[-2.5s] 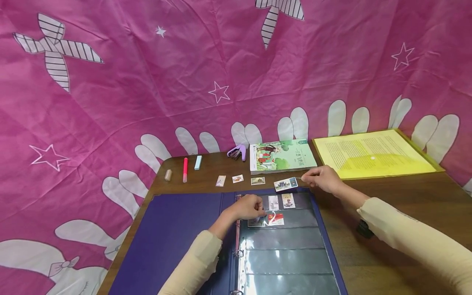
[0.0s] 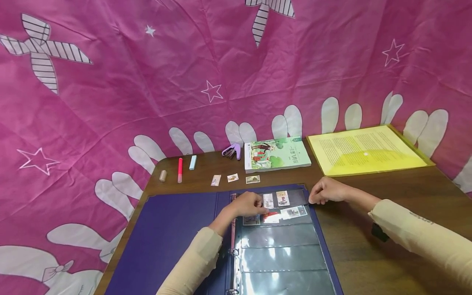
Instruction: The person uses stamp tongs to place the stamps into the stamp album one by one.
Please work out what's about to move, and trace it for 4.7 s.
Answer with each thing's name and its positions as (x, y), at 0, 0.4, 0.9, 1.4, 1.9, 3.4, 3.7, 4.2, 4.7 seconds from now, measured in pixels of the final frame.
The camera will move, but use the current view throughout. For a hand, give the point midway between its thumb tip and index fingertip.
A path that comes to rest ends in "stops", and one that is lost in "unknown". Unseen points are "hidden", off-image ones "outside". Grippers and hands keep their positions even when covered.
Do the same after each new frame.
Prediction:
metal stamp tongs: (308, 203) (309, 204) (306, 203) (304, 203) (304, 205) (293, 207) stops
right hand: (309, 203) (310, 202) (307, 202) (304, 202) (303, 203) (291, 207) (291, 207) (292, 205) (290, 202)

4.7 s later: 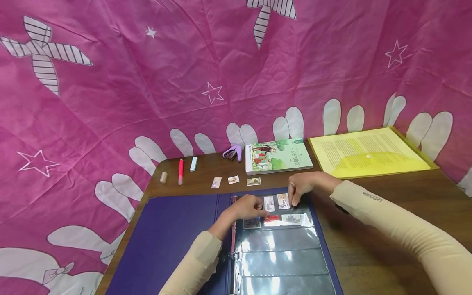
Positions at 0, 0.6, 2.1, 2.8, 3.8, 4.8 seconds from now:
metal stamp tongs: (293, 206) (288, 187) (264, 177) (266, 179) (268, 175) (269, 180)
left hand: (260, 214) (258, 218) (252, 240) stops
right hand: (292, 205) (287, 187) (264, 179) (264, 179) (268, 176) (268, 180)

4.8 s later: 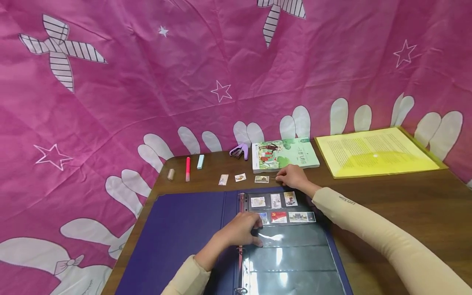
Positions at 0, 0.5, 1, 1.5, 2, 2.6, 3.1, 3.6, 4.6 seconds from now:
metal stamp tongs: (276, 178) (272, 179) (272, 179) (272, 178) (276, 174) (284, 188) (282, 217) (282, 217) (277, 220)
olive green landscape stamp: (262, 179) (262, 179) (262, 179) (260, 180) (264, 178) (269, 193) (269, 224) (267, 224) (267, 230)
left hand: (260, 237) (258, 237) (258, 237) (258, 237) (257, 236) (255, 230) stops
right hand: (275, 178) (271, 179) (271, 178) (272, 178) (276, 175) (285, 189) (283, 216) (282, 219) (279, 221)

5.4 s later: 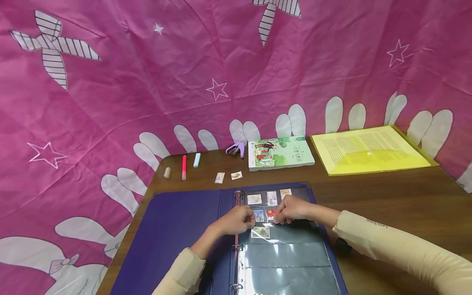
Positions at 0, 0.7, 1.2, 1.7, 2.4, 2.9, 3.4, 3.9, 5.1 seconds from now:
metal stamp tongs: (271, 223) (267, 223) (266, 224) (266, 225) (259, 181) (246, 170) stops
right hand: (274, 224) (269, 222) (268, 224) (267, 222) (261, 181) (246, 170) stops

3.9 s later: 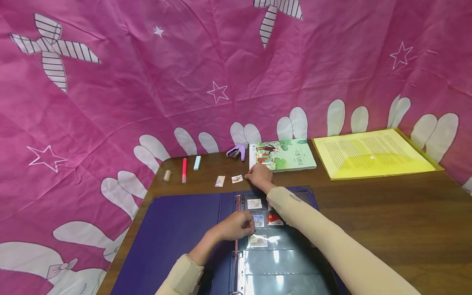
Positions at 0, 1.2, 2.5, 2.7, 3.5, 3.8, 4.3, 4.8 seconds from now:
metal stamp tongs: (244, 177) (246, 175) (281, 190) (287, 205) (292, 228) (290, 228) stops
white stamp with a brown figure: (237, 179) (236, 178) (268, 197) (275, 213) (280, 235) (279, 235) stops
left hand: (251, 233) (251, 232) (257, 233) (261, 233) stops
right hand: (244, 176) (246, 174) (284, 192) (290, 206) (295, 227) (293, 226) stops

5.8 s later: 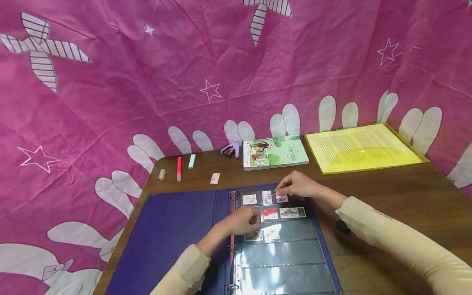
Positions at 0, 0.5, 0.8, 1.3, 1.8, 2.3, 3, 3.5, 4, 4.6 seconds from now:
metal stamp tongs: (274, 193) (245, 170) (232, 168) (226, 172) (223, 174) (221, 176) (227, 169) (248, 162) (285, 179) (300, 199)
pale pink upright stamp: (215, 179) (215, 179) (215, 179) (215, 179) (215, 179) (213, 180) (218, 174) (239, 166) (275, 185) (292, 208)
left hand: (256, 228) (256, 228) (256, 228) (256, 228) (255, 229) (255, 229) (255, 229) (256, 228) (259, 227) (271, 228)
right hand: (275, 193) (247, 171) (235, 168) (227, 171) (223, 175) (222, 176) (227, 169) (250, 161) (287, 179) (302, 198)

